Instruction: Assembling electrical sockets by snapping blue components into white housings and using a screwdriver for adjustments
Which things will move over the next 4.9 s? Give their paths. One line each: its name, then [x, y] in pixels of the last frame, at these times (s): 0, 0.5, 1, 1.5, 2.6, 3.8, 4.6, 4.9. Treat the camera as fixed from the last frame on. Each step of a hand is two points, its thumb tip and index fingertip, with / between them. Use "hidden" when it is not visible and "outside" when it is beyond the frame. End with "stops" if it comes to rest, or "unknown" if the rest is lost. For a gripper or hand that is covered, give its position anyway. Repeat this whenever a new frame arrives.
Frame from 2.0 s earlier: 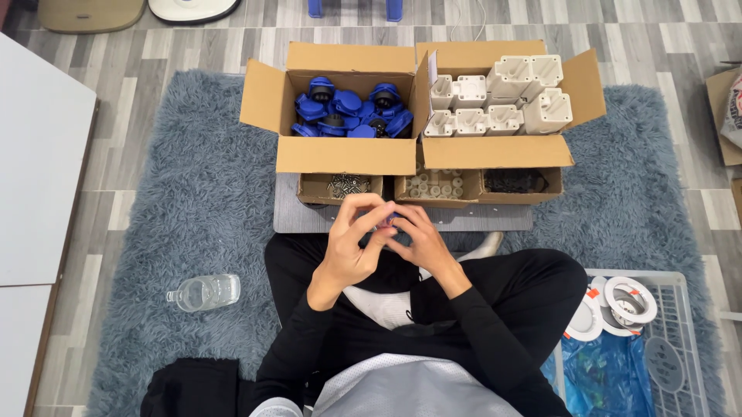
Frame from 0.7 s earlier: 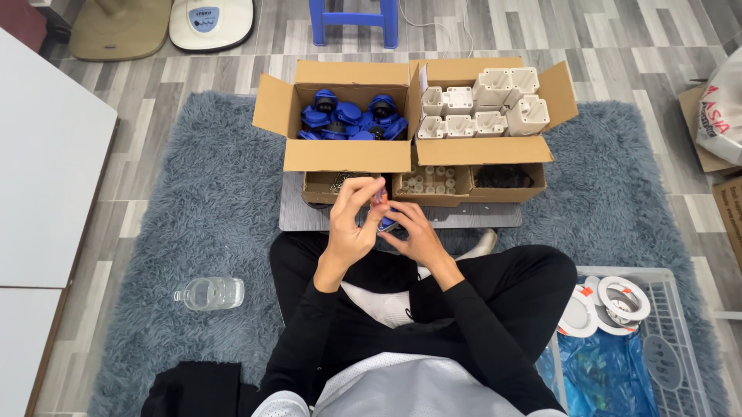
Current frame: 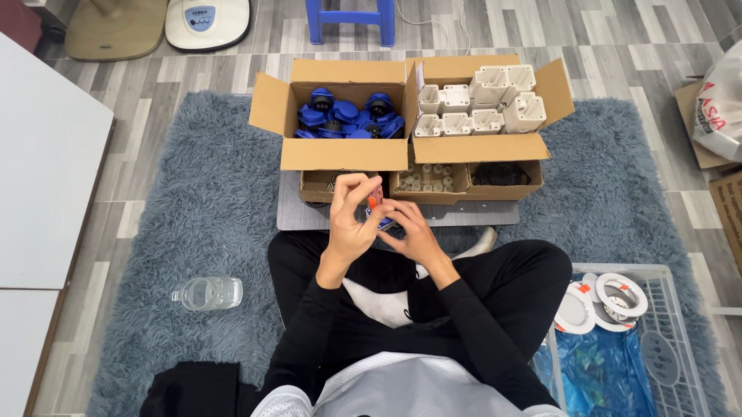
orange-handled screwdriver: [374, 199] [377, 193] [377, 199] [376, 201] [376, 200] [375, 202] [381, 252] [409, 315]
left hand: [391, 205]/[381, 176] [384, 200]/[382, 173] [378, 200]/[387, 175] [387, 210]/[385, 176] [381, 205]/[387, 180] [381, 205]/[385, 180] [399, 271]/[391, 231] [417, 329]/[424, 314]
right hand: [375, 231]/[379, 213] [374, 231]/[379, 212] [375, 229]/[379, 212] [375, 230]/[377, 213] [374, 230]/[380, 214] [375, 231]/[378, 214] [376, 236]/[377, 209] [368, 230]/[384, 197]

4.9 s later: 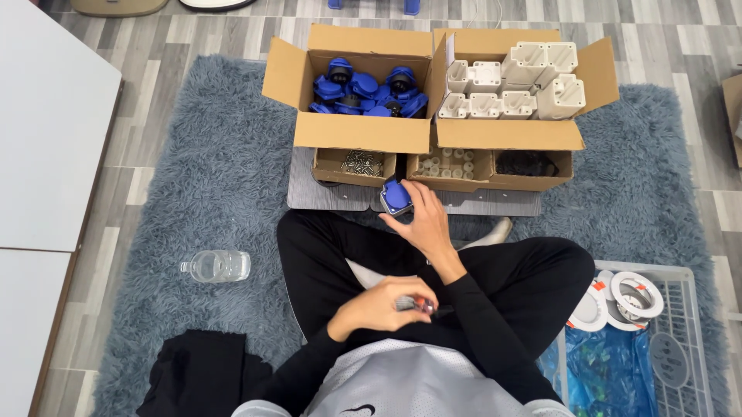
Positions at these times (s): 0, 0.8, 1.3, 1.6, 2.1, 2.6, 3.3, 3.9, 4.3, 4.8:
orange-handled screwdriver: [422, 306] [393, 313] [374, 290] [364, 277] stops
assembled blue and white socket: [397, 198] [448, 244] [430, 269] [422, 279] [418, 273] [419, 276] [423, 275] [425, 278] [420, 279] [426, 273]
left hand: [428, 320]/[436, 305] [402, 330]/[400, 320] [395, 265]/[403, 255] [401, 272]/[412, 251] [413, 296]/[409, 251] [405, 272]/[416, 256] [407, 276]/[413, 249] [419, 303]/[420, 257] [414, 281]/[420, 262] [422, 298]/[421, 249]
right hand: [383, 214]/[402, 180] [441, 258]/[456, 222] [428, 289]/[430, 252] [422, 294]/[419, 265] [433, 276]/[429, 247] [419, 294]/[423, 257] [422, 292]/[429, 253] [426, 280]/[429, 253] [418, 296]/[423, 261] [427, 283]/[432, 252]

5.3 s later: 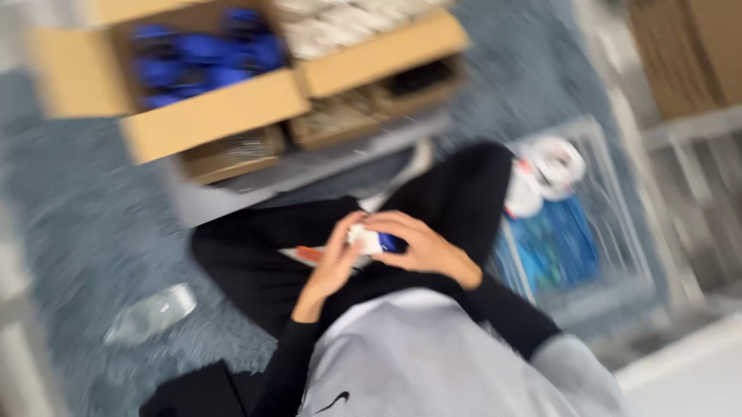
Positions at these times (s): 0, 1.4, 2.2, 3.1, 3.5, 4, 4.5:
assembled blue and white socket: [376, 241] [538, 289] hidden hidden hidden hidden hidden
left hand: [360, 241]/[361, 215] [394, 254]/[393, 236] [189, 59]/[160, 23] [207, 70]/[192, 43] [207, 63]/[192, 47] [204, 57]/[196, 43] [134, 10]/outside
right hand: [374, 255]/[367, 228] [533, 305]/[537, 280] [438, 148]/[450, 139] [435, 142]/[446, 140] [434, 139]/[446, 137] [434, 137]/[445, 136] [427, 108]/[428, 98]

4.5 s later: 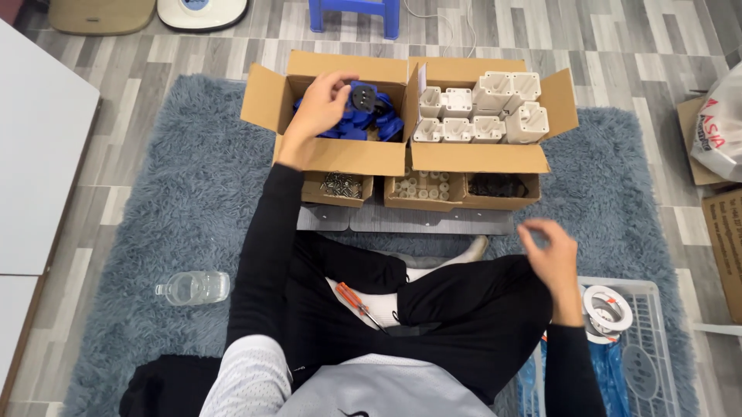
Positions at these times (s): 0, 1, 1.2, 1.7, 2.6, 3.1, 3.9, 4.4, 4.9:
blue socket insert with black back: [363, 98] [353, 235] [383, 242] [391, 234] [392, 222] [392, 222] [400, 235] stops
black rubber gasket: hidden hidden hidden hidden [413, 248] [407, 247] [401, 233] [398, 227] [397, 234]
left hand: [347, 90]/[356, 79] [363, 256]/[360, 218] [396, 262]/[394, 225] [403, 245]/[391, 218] [402, 248]/[403, 234] [395, 247]/[399, 243] [389, 238]/[393, 238] [389, 232]/[392, 233] [389, 236]/[389, 238]
right hand: [521, 231]/[526, 224] [483, 197]/[499, 192] [491, 201]/[501, 192] [509, 190]/[507, 185] [427, 253]/[425, 246] [415, 251]/[413, 246] [412, 239]/[410, 236] [408, 232]/[404, 230] [410, 238]/[407, 237]

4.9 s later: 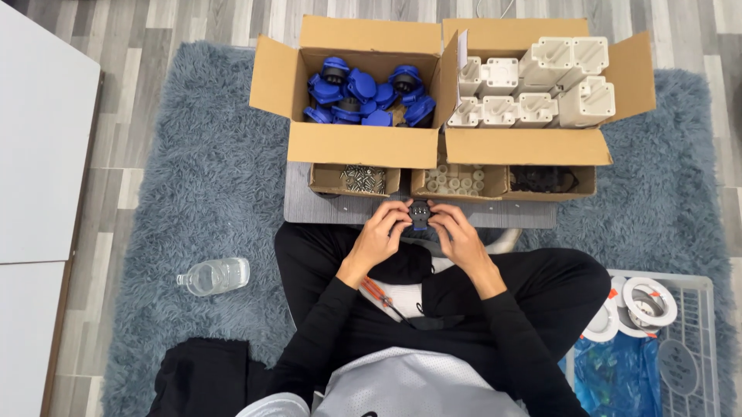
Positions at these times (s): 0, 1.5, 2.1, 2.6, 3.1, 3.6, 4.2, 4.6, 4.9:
blue socket insert with black back: [419, 215] [424, 223] [425, 229] [428, 229] [429, 232] [421, 229] [400, 221] stops
black rubber gasket: [419, 215] [424, 226] [425, 231] [428, 231] [428, 235] [421, 232] [397, 219] stops
white socket housing: hidden hidden hidden hidden hidden hidden [552, 44] [550, 49] [542, 103]
left hand: [410, 218]/[409, 221] [425, 241]/[411, 211] [427, 247]/[403, 208] [429, 245]/[406, 210] [430, 249]/[408, 214] [403, 220]/[407, 214] [381, 212]/[397, 204] [402, 251]/[395, 203] [409, 249]/[394, 204]
right hand: [432, 220]/[429, 219] [436, 215]/[434, 212] [437, 218]/[438, 216] [440, 218]/[441, 217] [442, 222]/[442, 220] [432, 217]/[433, 210] [524, 68]/[549, 43] [531, 65]/[549, 57] [530, 114]/[554, 108]

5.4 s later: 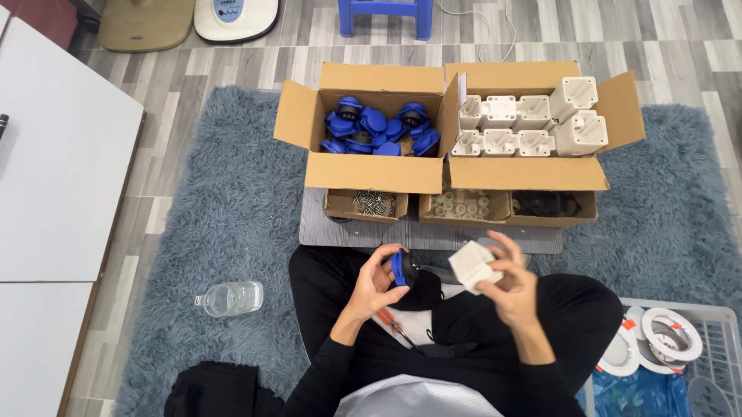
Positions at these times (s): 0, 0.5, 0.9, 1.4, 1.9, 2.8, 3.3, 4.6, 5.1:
blue socket insert with black back: [403, 268] [427, 285] [435, 285] [429, 280] [384, 275] [383, 280] [390, 276] [407, 280] [422, 286]
white socket housing: [475, 266] [442, 284] [438, 285] [431, 281] [397, 270] [397, 273] [402, 266] [411, 264] [421, 269]
small white cable plug: hidden hidden hidden hidden hidden hidden [456, 245] [431, 272] hidden
left hand: [412, 292]/[403, 252] [424, 311]/[425, 265] [430, 310]/[435, 267] [433, 303]/[432, 258] [390, 267]/[391, 242] [392, 274]/[391, 251] [394, 270]/[397, 245] [422, 277]/[406, 251] [441, 295]/[412, 253]
right hand: [473, 282]/[482, 273] [431, 311]/[441, 263] [431, 308]/[440, 262] [424, 300]/[439, 256] [434, 231]/[440, 206] [456, 198]/[458, 190] [451, 252]/[457, 246] [431, 279]/[431, 272] [445, 261]/[435, 277]

